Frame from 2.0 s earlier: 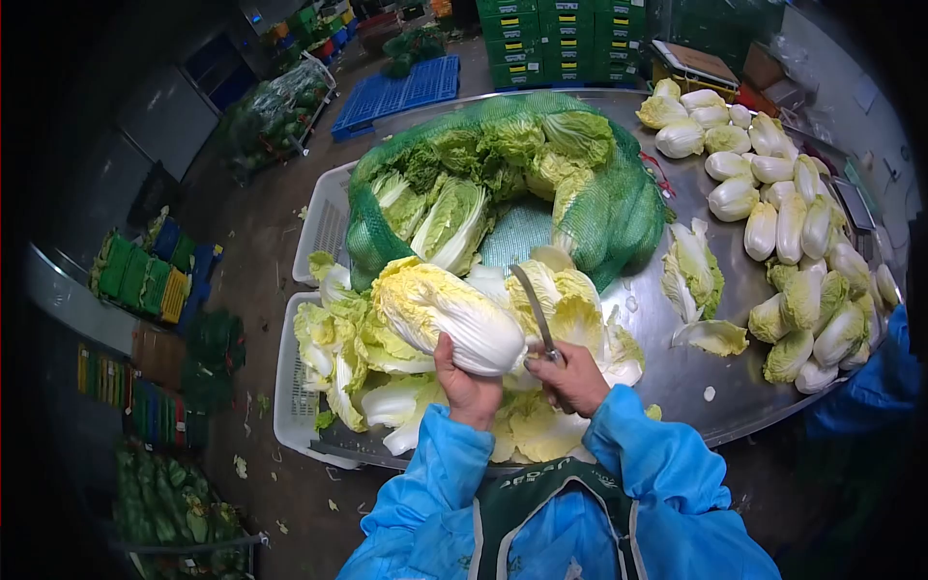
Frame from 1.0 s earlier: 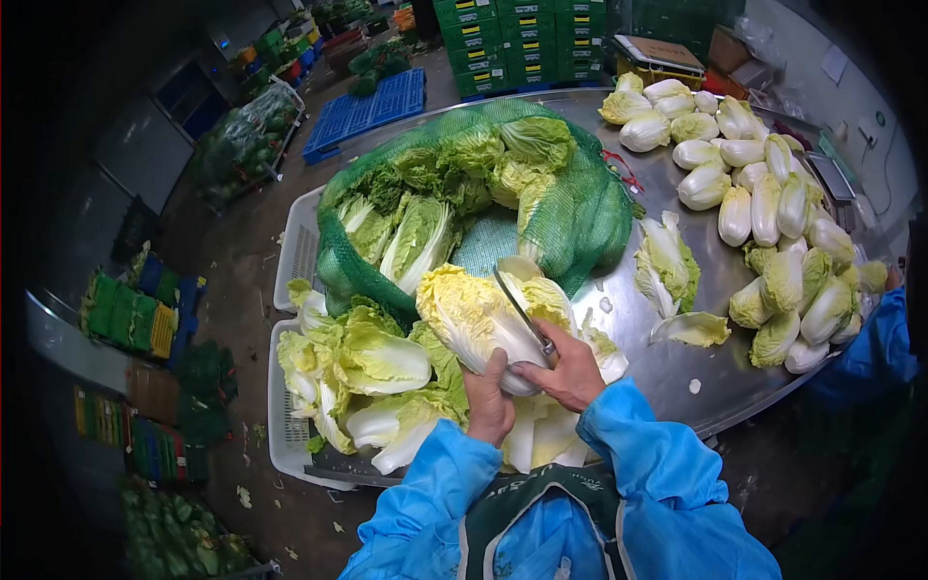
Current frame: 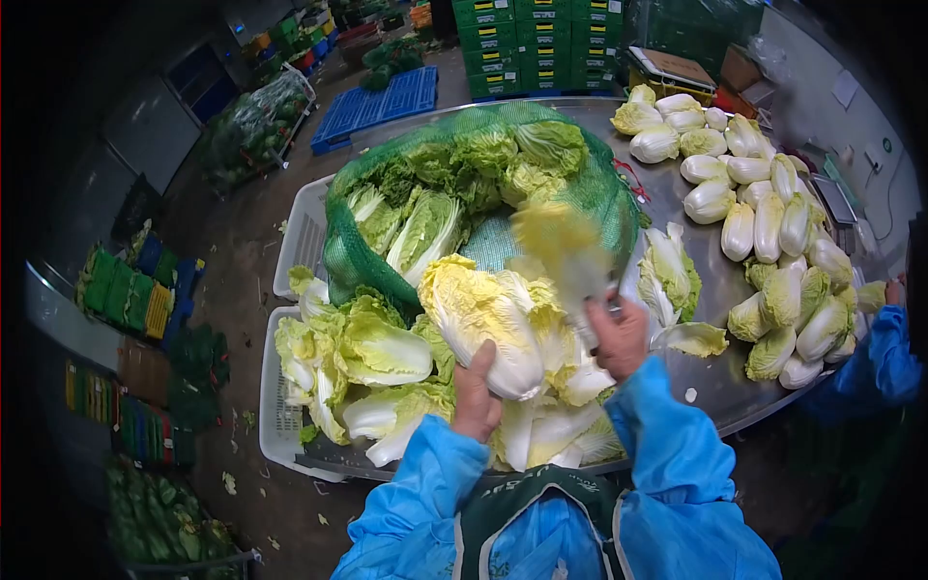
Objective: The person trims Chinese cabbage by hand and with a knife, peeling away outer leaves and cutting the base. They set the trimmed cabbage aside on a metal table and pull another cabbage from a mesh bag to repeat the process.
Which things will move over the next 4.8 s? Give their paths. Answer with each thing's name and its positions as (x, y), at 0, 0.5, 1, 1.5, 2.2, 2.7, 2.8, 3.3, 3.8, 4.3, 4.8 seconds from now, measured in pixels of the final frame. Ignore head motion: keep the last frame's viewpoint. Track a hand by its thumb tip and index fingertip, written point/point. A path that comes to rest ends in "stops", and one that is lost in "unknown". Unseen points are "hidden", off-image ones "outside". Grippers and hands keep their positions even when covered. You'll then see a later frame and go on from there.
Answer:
curved knife: (609, 290) (604, 338) (818, 281) hidden hidden (556, 261) (556, 267) (635, 319) (632, 317) (630, 315) (532, 306)
pale yellow cabbage: (480, 326) (521, 306) (800, 232) (819, 217) (827, 255) stops
large green cabbage: (426, 235) (426, 235) (426, 235) (426, 235) (426, 235) (426, 235) (426, 235) (437, 245) (440, 245) (459, 298) (479, 331)
bunch of loose cabbage leaves: (548, 377) (548, 377) (548, 377) (526, 348) (384, 382) (312, 364) (306, 345) stops
left hand: (487, 345)/(481, 328) (493, 328)/(519, 308) (658, 348)/(647, 316) (574, 409)/(563, 369) (350, 394)/(337, 374) (248, 322)/(242, 303) (269, 269)/(269, 244) (461, 213)/(433, 197) (455, 195)/(427, 191) (501, 362)/(496, 335) (466, 337)/(443, 310)
right hand: (589, 303)/(585, 296) (591, 366)/(585, 339) (802, 275)/(797, 289) (814, 234)/(818, 239) (666, 264)/(671, 258) (540, 299)/(544, 298) (537, 308)/(539, 309) (608, 349)/(609, 350) (603, 348)/(605, 348) (600, 348)/(602, 347) (501, 332)/(517, 320)

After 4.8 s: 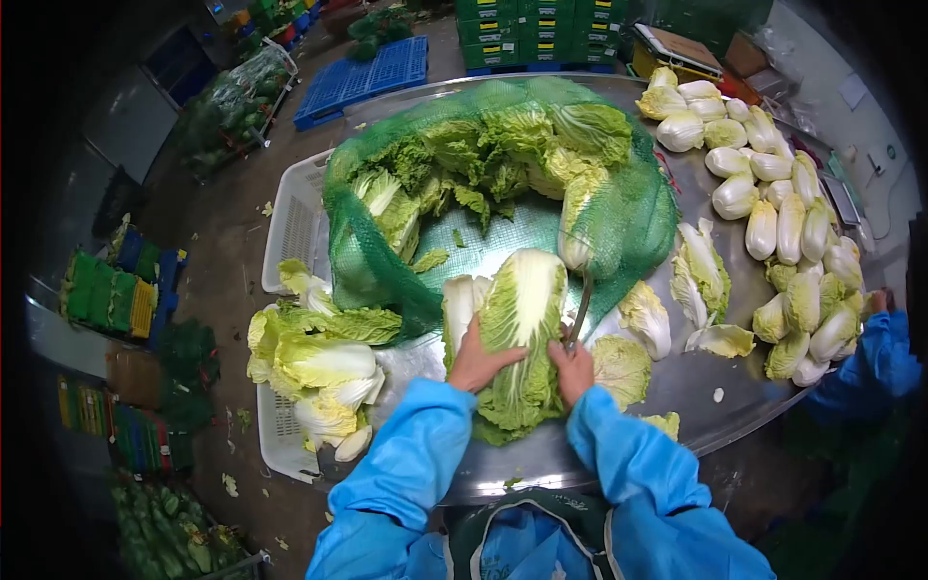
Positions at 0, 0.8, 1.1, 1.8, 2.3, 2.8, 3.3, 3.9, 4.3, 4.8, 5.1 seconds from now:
curved knife: (580, 315) (566, 426) (553, 412) (541, 380) (534, 370) (558, 392) (549, 336) (519, 350) (517, 349) (512, 334) (560, 349)
large green cabbage: (519, 341) (489, 407) (484, 401) (488, 395) (480, 394) (477, 390) (480, 402) (481, 407) (482, 403) (490, 399) (469, 410)
left hand: (511, 353)/(478, 318) (477, 440)/(476, 381) (474, 428)/(470, 371) (467, 406)/(466, 353) (464, 415)/(457, 360) (453, 413)/(449, 361) (486, 446)/(445, 372) (452, 399)/(456, 366) (444, 408)/(415, 368) (471, 409)/(451, 364) (434, 425)/(433, 388)
right hand: (549, 345)/(561, 328) (561, 434)/(571, 425) (551, 424)/(562, 417) (543, 410)/(554, 396) (541, 409)/(552, 396) (562, 426)/(570, 416) (536, 404)/(532, 374) (507, 403)/(511, 367) (506, 401)/(510, 365) (505, 383)/(508, 358) (533, 390)/(547, 365)

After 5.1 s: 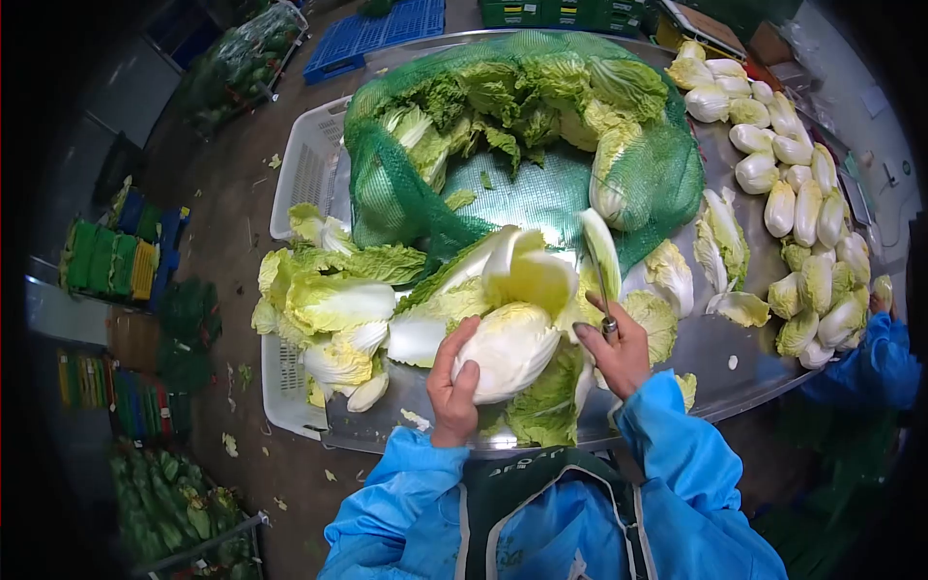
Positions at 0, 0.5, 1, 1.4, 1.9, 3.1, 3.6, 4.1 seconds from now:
curved knife: (602, 290) (557, 323) (551, 333) (623, 259) (536, 279) (547, 274) (587, 297) (540, 277)
large green cabbage: (505, 352) (488, 347) (507, 383) (458, 319) (473, 309) (472, 327) (388, 305) (409, 302)
left hand: (474, 365)/(472, 323) (432, 344)/(437, 319) (498, 411)/(487, 379) (409, 385)/(476, 331) (453, 382)/(454, 323) (432, 389)/(477, 342) (349, 347)/(387, 298) (374, 315)/(407, 296)
right hand: (574, 331)/(586, 308) (525, 376)/(550, 336) (528, 378)/(537, 360) (591, 309)/(595, 294) (513, 342)/(514, 322) (514, 344)/(517, 314) (568, 315)/(582, 291) (503, 336)/(491, 335)

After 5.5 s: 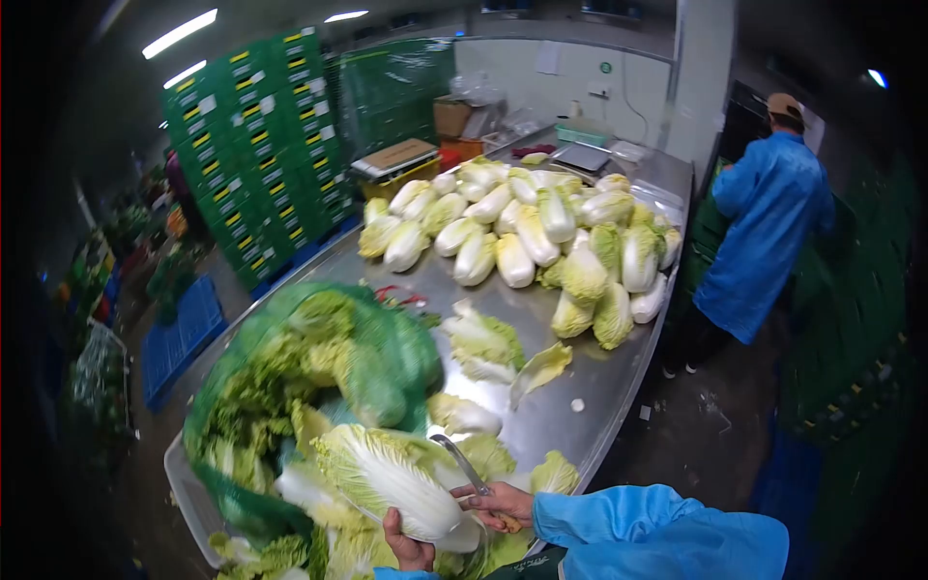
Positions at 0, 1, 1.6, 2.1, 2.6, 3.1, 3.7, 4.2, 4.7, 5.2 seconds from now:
curved knife: (467, 468) (630, 332) (523, 384) (467, 466) (468, 461) (514, 427) (455, 422) (402, 415) (469, 484) (486, 460)
large green cabbage: (399, 486) (555, 214) stops
light green cabbage: (365, 380) (365, 380) (365, 380) (365, 380) (365, 380) (365, 384) (392, 391) (415, 516) (454, 508) (451, 498)
bunch of green outer leaves: (370, 529) hidden (373, 534) outside (281, 575) outside stops
green cabbage leaf: hidden hidden hidden hidden hidden hidden hidden (388, 439) (424, 447) (416, 422)
left hand: (395, 512)/(402, 488) (563, 219)/(550, 200) (471, 506)/(440, 491) outside (242, 566)/(231, 560) (349, 349)/(348, 366) (404, 431)/(359, 423) (401, 543)/(346, 536) (464, 519)/(410, 493) (475, 522)/(421, 495)
right hand: (468, 498)/(453, 496) (630, 350)/(619, 352) (535, 411)/(526, 415) (480, 503)/(476, 502) (480, 493)/(478, 494) (515, 464)/(512, 465) (385, 341)/(384, 347) (420, 445)/(426, 441) (477, 490)/(465, 481) (495, 463)/(493, 454)

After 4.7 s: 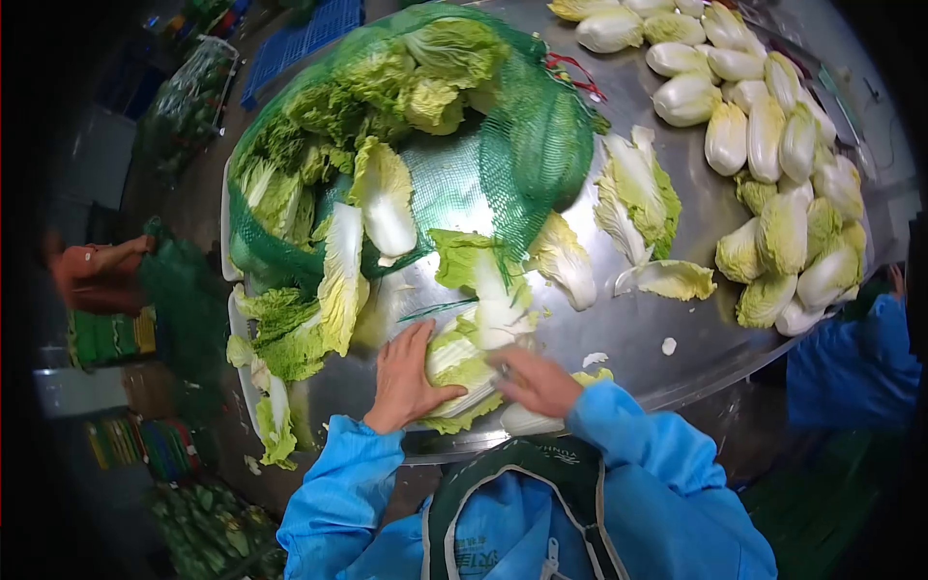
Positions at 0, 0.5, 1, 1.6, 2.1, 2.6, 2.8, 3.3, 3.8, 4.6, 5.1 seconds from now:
curved knife: (500, 365) (540, 345) (512, 335) (520, 327) (464, 310) (515, 312) (482, 322) (449, 330) (489, 316) (501, 283) (528, 283)
light green cabbage: (467, 370) (472, 353) (477, 356) (477, 355) (435, 354) (421, 336) (412, 335) (409, 332) (432, 321) (424, 333) (398, 349)
green cabbage leaf: (486, 278) (500, 229) stops
broad yellow-white cabbage leaf: hidden hidden hidden hidden hidden (556, 228) (578, 255) stops
left hand: (465, 394)/(432, 325) (475, 397)/(443, 335) (477, 398)/(450, 341) (474, 392)/(441, 339) (426, 427)/(369, 350) (390, 369)/(369, 356) (398, 368)/(367, 343) (416, 359)/(398, 343) (438, 352)/(406, 342) (428, 373)/(401, 346) (411, 385)/(368, 359)
right hand: (502, 381)/(499, 358) (546, 356)/(553, 341) (545, 366)/(554, 357) (545, 347)/(545, 333) (493, 363)/(470, 301) (502, 354)/(512, 338) (471, 362)/(483, 350) (430, 355)/(449, 316) (480, 329)/(490, 313) (497, 312)/(504, 297) (520, 309)/(527, 284)

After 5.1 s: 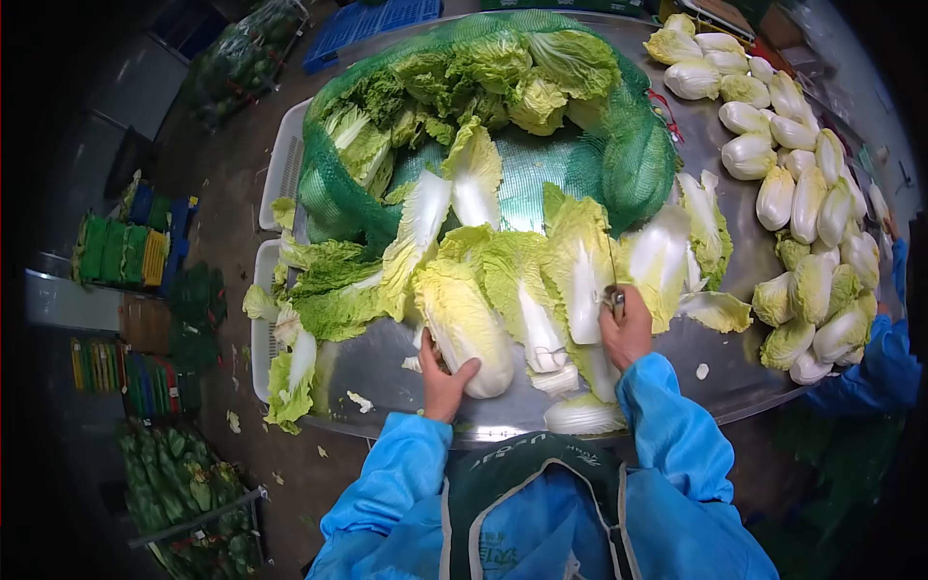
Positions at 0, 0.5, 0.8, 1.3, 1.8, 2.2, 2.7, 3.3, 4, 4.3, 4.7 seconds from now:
curved knife: (613, 283) (497, 312) (518, 305) (500, 297) (524, 322) (555, 301) (548, 301) (629, 285) (614, 293) (569, 285) (578, 312)
light green cabbage: (463, 326) (463, 325) (475, 319) (464, 326) (462, 318) (475, 318) (496, 308) (490, 285) (490, 287) (477, 305) (403, 300)
left hand: (479, 362)/(430, 330) (485, 338)/(446, 323) (498, 338)/(446, 323) (486, 338)/(446, 322) (489, 327)/(447, 326) (495, 325)/(447, 327) (484, 330)/(489, 311) (440, 320)/(476, 271) (441, 323)/(499, 292) (449, 364)/(489, 312) (371, 323)/(422, 294)
right hand: (602, 306)/(612, 284) (492, 344)/(502, 321) (513, 332)/(522, 324) (509, 331)/(517, 326) (506, 351)/(534, 324) (533, 322)/(545, 316) (523, 335)/(553, 299) (607, 322)/(592, 306) (570, 343)/(569, 320) (523, 340)/(541, 309) (557, 341)/(566, 327)

